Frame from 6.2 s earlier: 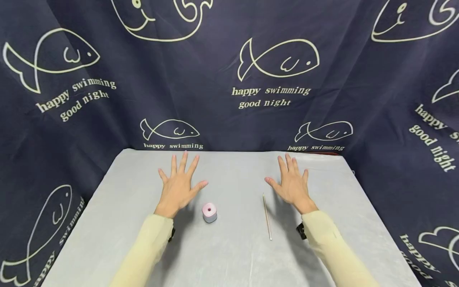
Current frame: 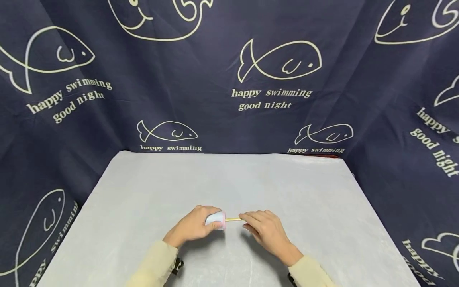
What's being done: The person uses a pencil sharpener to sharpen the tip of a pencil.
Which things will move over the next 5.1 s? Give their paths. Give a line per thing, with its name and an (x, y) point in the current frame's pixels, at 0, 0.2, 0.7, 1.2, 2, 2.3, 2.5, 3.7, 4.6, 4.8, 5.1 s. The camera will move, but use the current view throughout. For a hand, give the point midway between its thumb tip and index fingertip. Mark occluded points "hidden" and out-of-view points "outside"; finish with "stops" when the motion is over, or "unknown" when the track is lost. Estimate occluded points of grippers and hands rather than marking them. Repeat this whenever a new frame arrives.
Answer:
light blue and pink pencil sharpener: (216, 220) (215, 221) (218, 224) (218, 219) (219, 217) (225, 224) (224, 221) (223, 227) (214, 214) (215, 216) (218, 220)
yellow pencil: (242, 218) (241, 219) (243, 226) (244, 221) (245, 221) (248, 226) (248, 222) (247, 229) (241, 215) (242, 218) (244, 222)
left hand: (228, 223) (225, 222) (231, 227) (231, 219) (233, 218) (236, 224) (235, 222) (235, 228) (228, 212) (229, 213) (232, 218)
right hand: (245, 221) (244, 220) (240, 227) (243, 224) (243, 220) (246, 227) (245, 225) (248, 232) (247, 218) (247, 220) (246, 222)

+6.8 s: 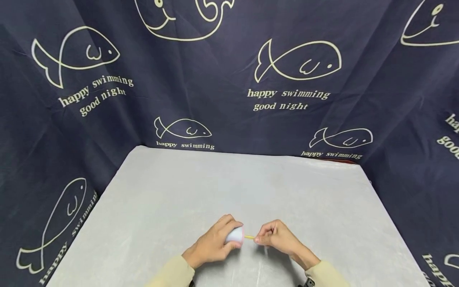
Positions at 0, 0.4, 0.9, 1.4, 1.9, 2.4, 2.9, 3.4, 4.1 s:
light blue and pink pencil sharpener: (235, 235) (228, 226) (227, 229) (233, 235) (227, 235) (228, 230) (234, 238) (232, 221) (232, 222)
yellow pencil: (258, 238) (254, 229) (254, 232) (257, 238) (255, 233) (254, 232) (258, 241) (256, 225) (255, 224)
left hand: (247, 237) (241, 226) (241, 226) (246, 237) (241, 230) (242, 230) (246, 240) (243, 223) (244, 222)
right hand: (259, 243) (257, 233) (257, 232) (259, 243) (258, 233) (255, 235) (258, 245) (257, 229) (255, 227)

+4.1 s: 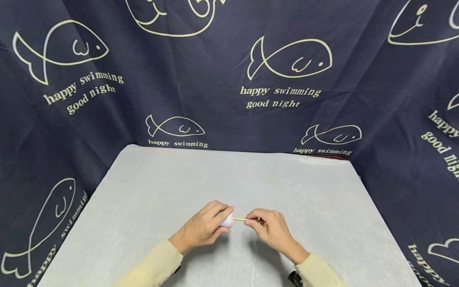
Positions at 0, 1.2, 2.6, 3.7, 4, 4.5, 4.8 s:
light blue and pink pencil sharpener: (226, 219) (223, 221) (226, 224) (218, 217) (220, 220) (226, 230) (220, 220)
yellow pencil: (250, 221) (249, 223) (250, 224) (244, 218) (246, 222) (251, 232) (247, 223)
left hand: (238, 219) (238, 222) (240, 223) (232, 213) (235, 217) (240, 229) (235, 217)

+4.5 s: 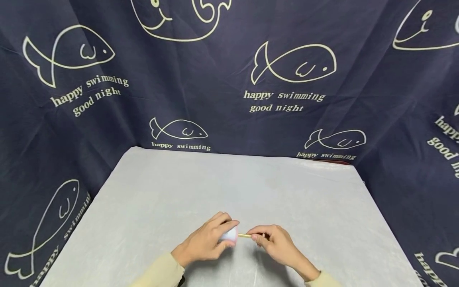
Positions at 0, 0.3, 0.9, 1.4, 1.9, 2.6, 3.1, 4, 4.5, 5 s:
light blue and pink pencil sharpener: (229, 234) (223, 223) (220, 233) (231, 238) (227, 224) (230, 230) (231, 233) (227, 226) (234, 236) (228, 224)
yellow pencil: (253, 237) (249, 227) (249, 233) (255, 241) (255, 225) (257, 231) (256, 234) (255, 229) (257, 238) (253, 227)
left hand: (242, 233) (237, 221) (235, 228) (244, 237) (240, 224) (244, 230) (243, 232) (241, 226) (246, 235) (240, 223)
right hand: (252, 237) (255, 231) (259, 233) (258, 244) (262, 226) (263, 233) (257, 238) (261, 231) (264, 243) (259, 233)

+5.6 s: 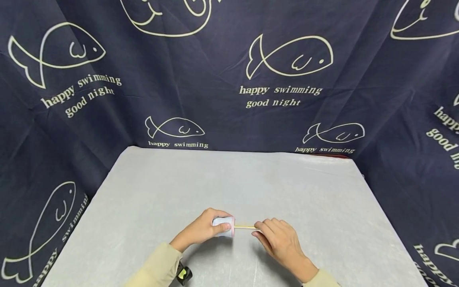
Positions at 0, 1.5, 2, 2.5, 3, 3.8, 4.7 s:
light blue and pink pencil sharpener: (224, 226) (223, 225) (228, 238) (228, 229) (223, 223) (226, 233) (223, 236)
yellow pencil: (252, 228) (252, 227) (254, 238) (252, 228) (251, 226) (251, 236) (250, 237)
left hand: (238, 224) (239, 225) (242, 236) (239, 229) (238, 223) (240, 232) (238, 236)
right hand: (259, 230) (260, 226) (255, 243) (254, 234) (257, 228) (253, 240) (256, 237)

